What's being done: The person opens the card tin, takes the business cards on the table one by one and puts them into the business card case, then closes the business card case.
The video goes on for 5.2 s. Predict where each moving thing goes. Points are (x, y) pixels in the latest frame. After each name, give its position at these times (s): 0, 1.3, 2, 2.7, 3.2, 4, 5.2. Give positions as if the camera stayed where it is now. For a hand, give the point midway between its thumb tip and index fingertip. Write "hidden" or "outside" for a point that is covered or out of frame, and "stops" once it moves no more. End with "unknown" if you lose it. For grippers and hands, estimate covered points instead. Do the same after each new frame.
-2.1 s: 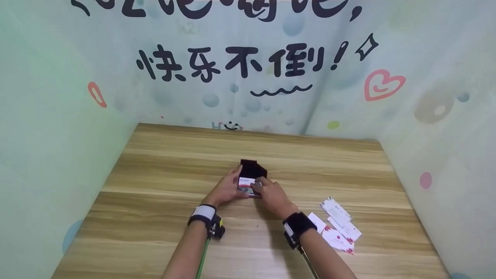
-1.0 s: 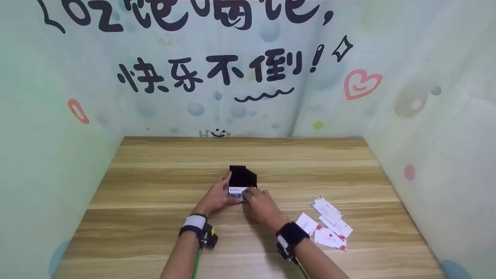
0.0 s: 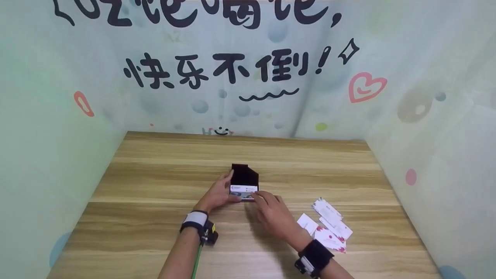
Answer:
white business card with green leaf border: (326, 210) (326, 210) (326, 211) (326, 210) (327, 209) (323, 205) (292, 194)
right hand: (253, 195) (320, 213) (331, 210) (332, 207) (332, 206) (329, 202) (299, 190)

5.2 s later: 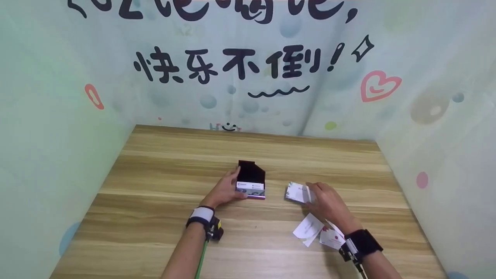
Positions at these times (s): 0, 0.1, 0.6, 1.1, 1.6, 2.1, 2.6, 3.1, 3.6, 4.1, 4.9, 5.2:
white business card with green leaf border: (299, 193) (298, 193) (285, 188) (272, 183) (263, 182) (253, 179) (249, 180) (247, 181) (247, 182) (248, 184) stops
right hand: (306, 189) (304, 188) (290, 181) (278, 178) (269, 176) (258, 176) (253, 177) (254, 178) (254, 181) (254, 184) (255, 188) (254, 192)

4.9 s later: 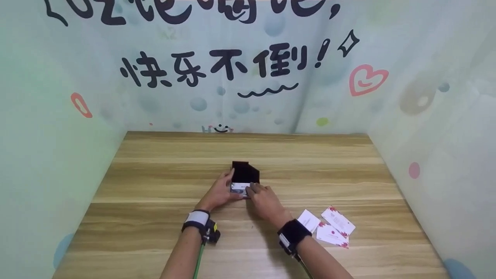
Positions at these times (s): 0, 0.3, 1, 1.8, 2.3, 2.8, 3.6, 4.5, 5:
right hand: (250, 188) (249, 192) (245, 192) (260, 202) (277, 203) (300, 208) (327, 214) (342, 217) (344, 215)

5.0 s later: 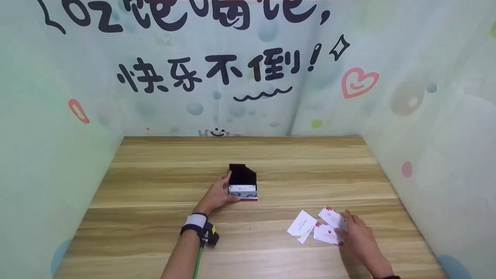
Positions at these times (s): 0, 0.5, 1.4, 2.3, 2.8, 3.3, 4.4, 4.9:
white business card with red flowers: (333, 219) (334, 218) (332, 216) (312, 204) (295, 200) (286, 198) (263, 191) (251, 188)
right hand: (341, 214) (339, 215) (337, 214) (317, 200) (302, 196) (292, 193) (268, 186) (256, 184)

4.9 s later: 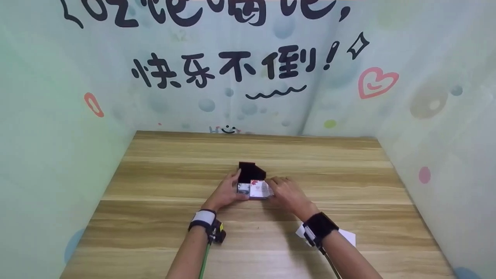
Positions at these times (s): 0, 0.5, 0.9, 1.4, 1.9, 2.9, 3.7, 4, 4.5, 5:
white business card with red flowers: (261, 188) (255, 184) (252, 184) (250, 181) (250, 182) (249, 184) stops
right hand: (266, 183) (260, 179) (256, 179) (254, 177) (254, 178) (251, 183) (252, 187) (252, 188) (252, 191) (255, 195)

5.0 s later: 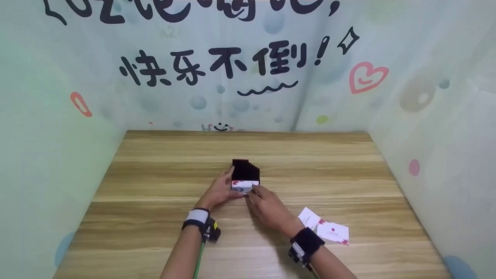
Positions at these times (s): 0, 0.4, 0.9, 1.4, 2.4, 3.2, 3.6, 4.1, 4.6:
right hand: (248, 192) (259, 197) (272, 210) (291, 213) (322, 225) (332, 230) (334, 231) (336, 231) (337, 230)

